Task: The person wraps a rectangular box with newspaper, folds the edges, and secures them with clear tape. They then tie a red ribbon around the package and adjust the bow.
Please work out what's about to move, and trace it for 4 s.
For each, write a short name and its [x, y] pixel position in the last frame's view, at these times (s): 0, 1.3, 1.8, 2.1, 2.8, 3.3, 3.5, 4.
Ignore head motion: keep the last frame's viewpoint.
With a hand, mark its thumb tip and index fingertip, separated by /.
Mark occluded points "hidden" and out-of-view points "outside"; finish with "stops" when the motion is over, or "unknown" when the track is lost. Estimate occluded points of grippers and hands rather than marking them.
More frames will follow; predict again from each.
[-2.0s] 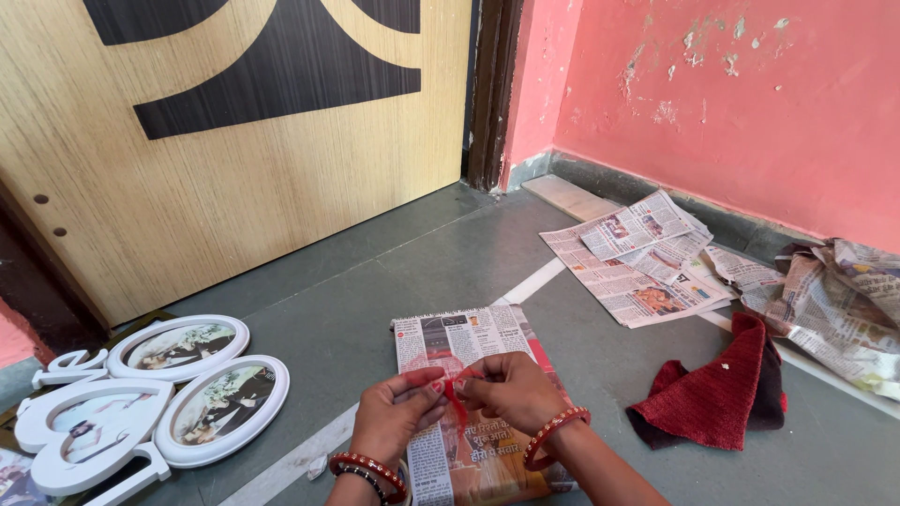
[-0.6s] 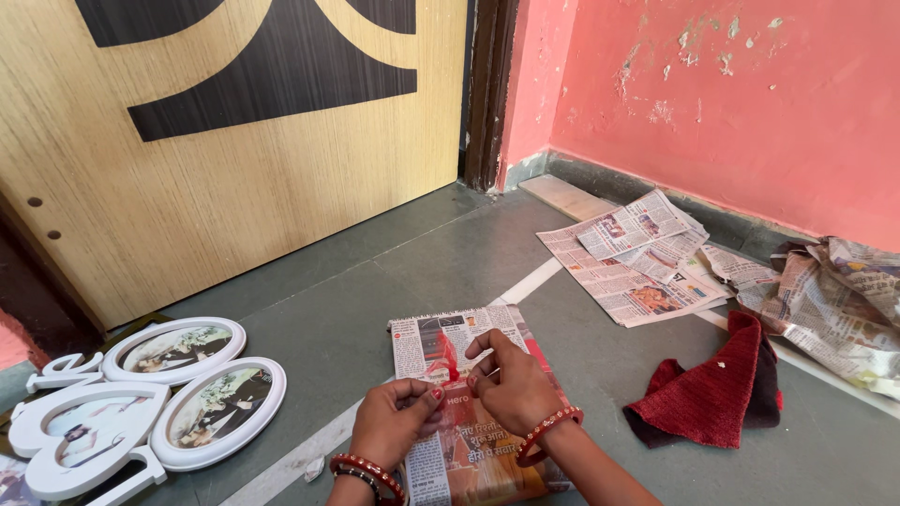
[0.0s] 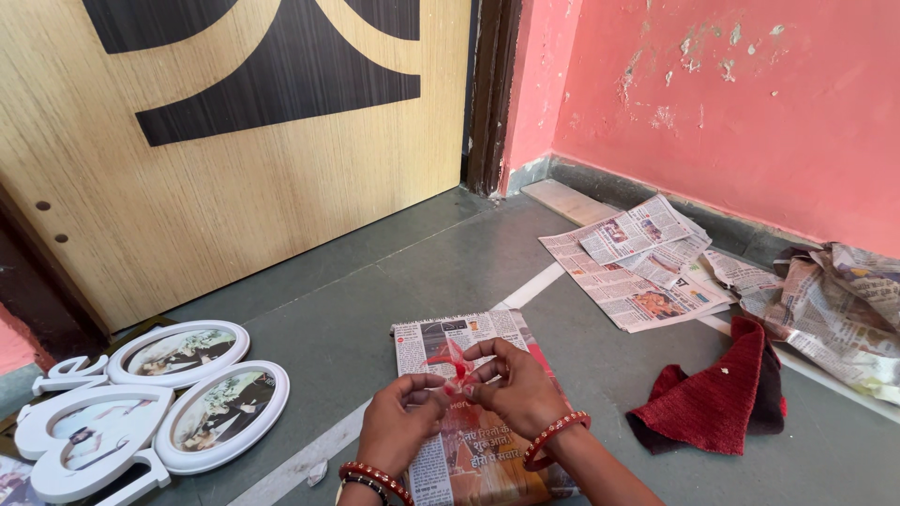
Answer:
red ribbon bow: [454, 367] [448, 379] [437, 384] [434, 371] [425, 344] [434, 341] [425, 337] [428, 350]
left hand: [442, 395]/[442, 390] [442, 383]/[450, 381] [434, 392]/[431, 356] [431, 378]/[426, 346] [398, 361]/[405, 336] [402, 378]/[434, 354] [407, 371]/[431, 344] [374, 437]/[373, 413]
right hand: [466, 392]/[466, 359] [468, 383]/[475, 385] [458, 391]/[459, 392] [453, 371]/[455, 380] [439, 343]/[452, 350] [447, 343]/[464, 330] [463, 341]/[477, 322] [471, 386]/[470, 375]

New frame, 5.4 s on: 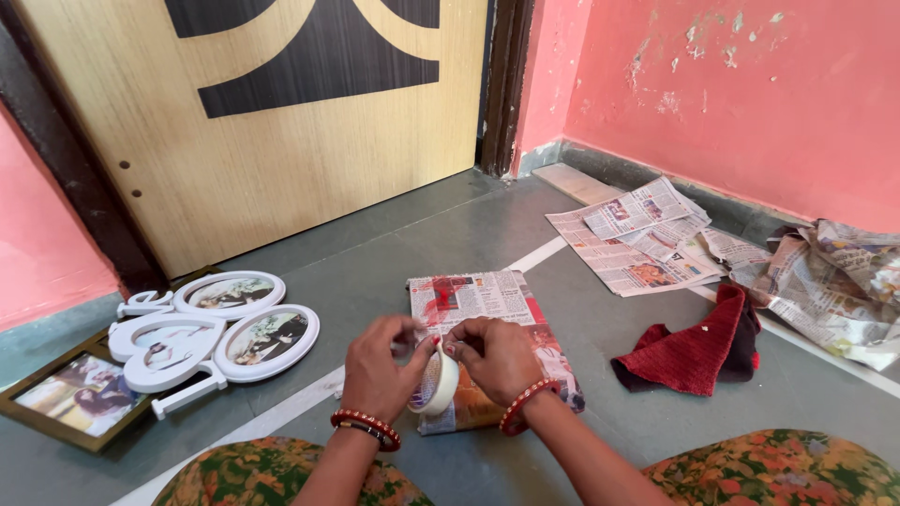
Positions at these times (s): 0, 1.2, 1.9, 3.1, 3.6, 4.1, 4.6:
roll of clear tape: [433, 382] [449, 333] hidden [347, 348] stops
small piece of clear tape: hidden hidden [461, 267] [480, 259] [430, 300] [410, 262] [371, 272]
left hand: [435, 342]/[420, 335] [438, 346]/[442, 333] [395, 328]/[383, 313] [418, 302]/[426, 298] [417, 308]/[415, 282] [411, 306]/[406, 253] [395, 295]/[365, 271]
right hand: [451, 348]/[455, 343] [476, 311]/[468, 306] [480, 271]/[476, 267] [477, 267]/[486, 252] [450, 297]/[437, 301] [433, 313]/[413, 302] [431, 309]/[427, 306]

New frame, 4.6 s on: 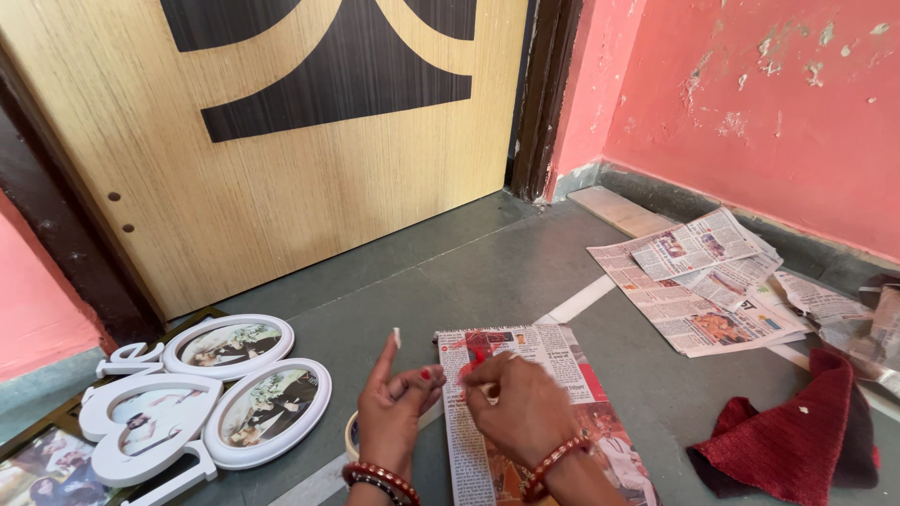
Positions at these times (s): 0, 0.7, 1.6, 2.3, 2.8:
small piece of clear tape: [397, 337] [482, 366] hidden hidden [338, 386]
left hand: [426, 369]/[389, 333] [470, 396]/[478, 365] [305, 361]/[329, 369] [329, 425]/[309, 386] [326, 410]/[287, 382]
right hand: [472, 391]/[465, 384] [500, 356]/[488, 344] [390, 421]/[392, 403] [312, 420]/[326, 387] [349, 386]/[351, 382]

